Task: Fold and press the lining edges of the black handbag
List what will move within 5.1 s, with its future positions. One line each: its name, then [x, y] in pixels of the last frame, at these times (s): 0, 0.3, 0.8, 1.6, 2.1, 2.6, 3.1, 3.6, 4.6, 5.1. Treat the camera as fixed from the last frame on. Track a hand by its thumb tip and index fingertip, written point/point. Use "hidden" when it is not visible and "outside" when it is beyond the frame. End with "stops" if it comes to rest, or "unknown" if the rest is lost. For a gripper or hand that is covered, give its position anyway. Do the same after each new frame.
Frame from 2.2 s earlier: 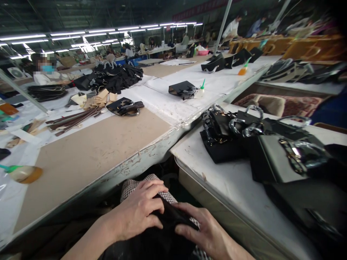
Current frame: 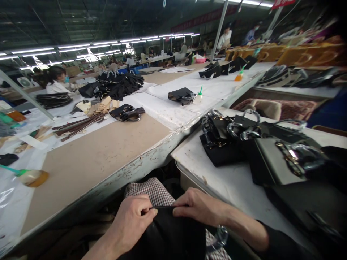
black handbag: [171, 235] [159, 241] [154, 236] [155, 242] [158, 241] [159, 237] [148, 236] [144, 233] [144, 228] [149, 224]
left hand: [153, 208]/[139, 216] [147, 210]/[135, 220] [138, 210]/[124, 223] [139, 210]/[127, 219] [139, 212]/[133, 232] [141, 207]/[134, 225] [127, 224]/[130, 204] [129, 222]/[139, 207] [138, 216]/[135, 214] [142, 205]/[131, 215]
right hand: [172, 212]/[186, 222] [151, 217]/[151, 218] [153, 214]/[148, 219] [144, 211]/[148, 217] [151, 217]/[152, 221] [145, 218]/[151, 215] [143, 208]/[146, 211] [144, 204]/[145, 209] [143, 211]/[138, 211] [147, 206]/[144, 205]

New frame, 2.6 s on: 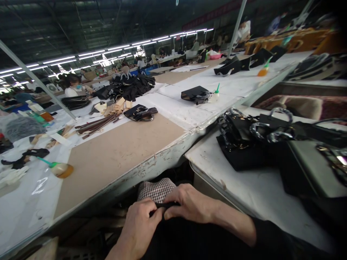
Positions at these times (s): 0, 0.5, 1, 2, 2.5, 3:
black handbag: [182, 238] [170, 236] [165, 232] [164, 228] [169, 224] [172, 224]
left hand: [160, 206]/[155, 223] [148, 221]/[150, 202] [149, 219]/[158, 206] [158, 214]/[154, 213] [160, 204]/[150, 213] [162, 204]/[158, 207]
right hand: [166, 217]/[172, 215] [163, 207]/[166, 211] [164, 204]/[165, 209] [163, 210]/[157, 209] [166, 206]/[162, 205] [165, 204]/[163, 206]

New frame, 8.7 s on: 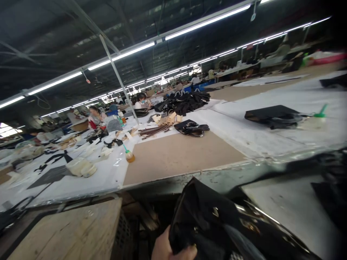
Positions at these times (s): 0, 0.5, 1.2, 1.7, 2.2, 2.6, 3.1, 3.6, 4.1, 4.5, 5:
black handbag: hidden hidden [175, 238] [172, 234] [174, 236] [173, 236] [176, 237] [181, 236] [185, 237] [179, 236] [182, 235]

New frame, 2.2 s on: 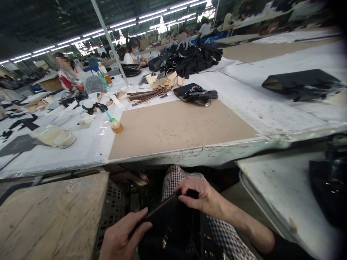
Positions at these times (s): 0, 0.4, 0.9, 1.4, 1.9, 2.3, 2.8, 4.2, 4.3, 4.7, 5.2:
black handbag: [171, 231] [170, 230] [173, 231] [180, 230] [184, 231] [176, 229] [182, 230] [201, 233] [201, 234] outside outside
left hand: [147, 226]/[148, 212] [148, 217]/[149, 215] [154, 211]/[151, 226] [165, 208]/[163, 219] [170, 205]/[169, 210] [152, 207]/[153, 223] [174, 202]/[174, 207] [205, 202]/[201, 202] [207, 203]/[203, 205] [195, 232]/[188, 222] [225, 232]/[219, 225]
right hand: [181, 198]/[186, 200] [179, 195]/[185, 198] [181, 194]/[186, 199] [184, 196]/[190, 201] [185, 198]/[190, 203] [184, 198]/[188, 202] [185, 203]/[187, 203] [222, 257]/[229, 206] outside/[234, 216] outside outside/[273, 254]

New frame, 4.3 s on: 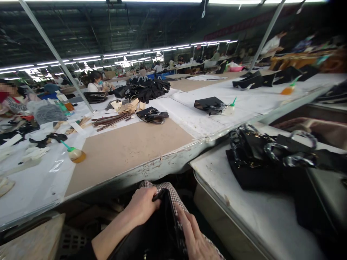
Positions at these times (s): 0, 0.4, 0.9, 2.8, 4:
black handbag: [155, 231] [173, 246] [181, 235] [165, 228] [167, 250]
left hand: [158, 202]/[155, 204] [143, 226]/[137, 221] [166, 217]/[164, 215] [145, 210]/[144, 212] [145, 222]/[143, 223]
right hand: [175, 249]/[176, 204] [218, 248]/[199, 223] [202, 228]/[193, 219] [168, 214]/[163, 214] [159, 226]/[163, 231]

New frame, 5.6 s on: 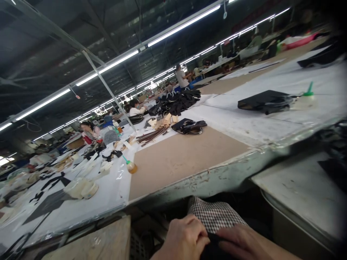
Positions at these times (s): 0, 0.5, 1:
left hand: [211, 243]/[211, 243] [208, 247]/[199, 227] [205, 240]/[201, 231]

